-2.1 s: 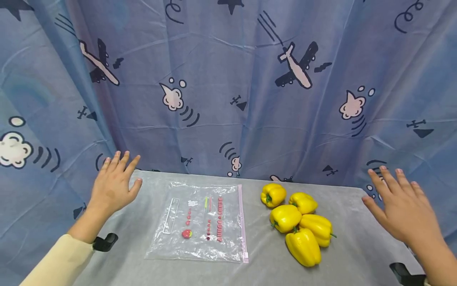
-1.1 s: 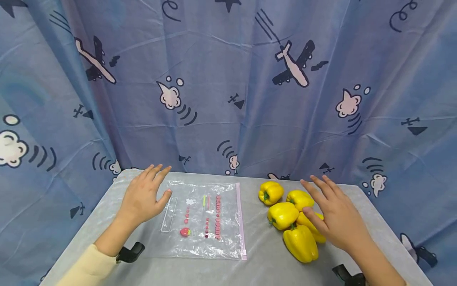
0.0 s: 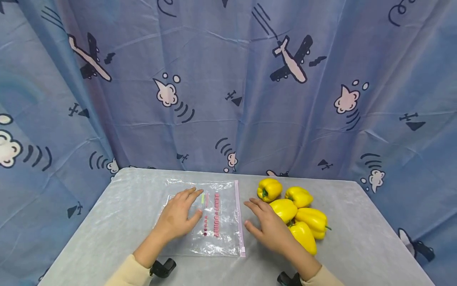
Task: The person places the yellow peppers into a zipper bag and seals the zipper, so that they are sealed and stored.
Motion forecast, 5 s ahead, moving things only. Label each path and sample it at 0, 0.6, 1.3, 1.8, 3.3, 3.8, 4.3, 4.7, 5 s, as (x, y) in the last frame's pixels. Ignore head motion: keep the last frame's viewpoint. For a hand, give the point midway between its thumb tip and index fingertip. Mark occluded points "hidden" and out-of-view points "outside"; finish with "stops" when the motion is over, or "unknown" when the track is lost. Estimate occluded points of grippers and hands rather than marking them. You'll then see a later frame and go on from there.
left hand: (210, 200) (218, 214) (218, 219) (218, 222) (221, 223) (228, 221) (234, 219) (234, 215) (236, 213)
right hand: (252, 212) (251, 219) (250, 223) (249, 223) (244, 217) (241, 220) stops

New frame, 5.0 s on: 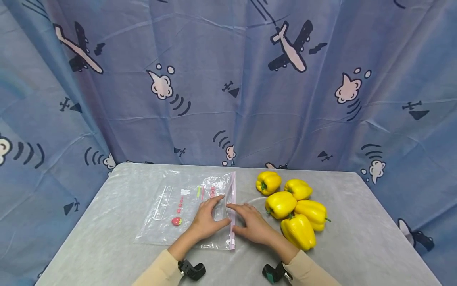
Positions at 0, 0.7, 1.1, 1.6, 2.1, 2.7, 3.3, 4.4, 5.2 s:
right hand: (238, 215) (235, 216) (234, 217) (238, 218) (238, 218) (239, 218) (248, 210) (299, 218) (303, 224)

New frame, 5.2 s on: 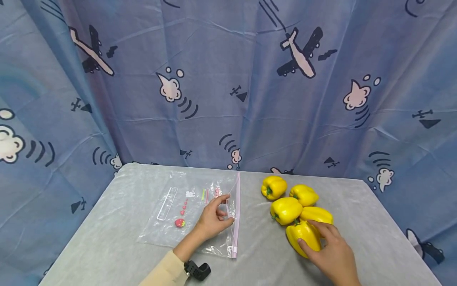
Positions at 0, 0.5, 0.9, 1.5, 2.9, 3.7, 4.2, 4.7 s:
yellow bell pepper: (303, 238) (303, 238) (303, 237) (299, 236) (250, 207) (246, 209) stops
right hand: (309, 230) (309, 231) (309, 231) (304, 229) (258, 202) (252, 206) stops

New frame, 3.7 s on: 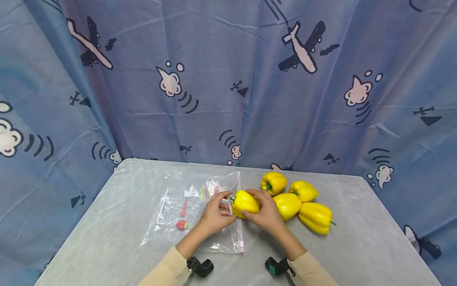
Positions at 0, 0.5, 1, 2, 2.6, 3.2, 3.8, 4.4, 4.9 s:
yellow bell pepper: (246, 205) (248, 206) (246, 205) (244, 205) (243, 204) (239, 205) (237, 205) (233, 201) (229, 201)

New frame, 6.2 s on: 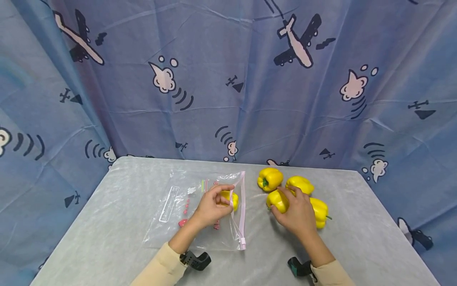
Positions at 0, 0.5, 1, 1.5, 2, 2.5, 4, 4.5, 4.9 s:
yellow bell pepper: (281, 201) (279, 201) (272, 200) (261, 200) (251, 203) (249, 204) (246, 207) (245, 207) (240, 206)
right hand: (283, 198) (284, 198) (278, 198) (267, 198) (257, 202) (255, 202) (256, 203) (257, 205) (252, 204)

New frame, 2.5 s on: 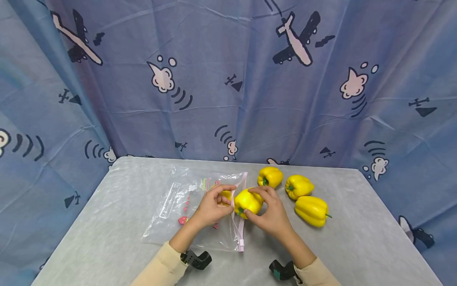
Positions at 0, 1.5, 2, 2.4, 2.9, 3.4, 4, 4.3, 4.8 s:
yellow bell pepper: (248, 203) (245, 206) (244, 206) (240, 205) (235, 204) stops

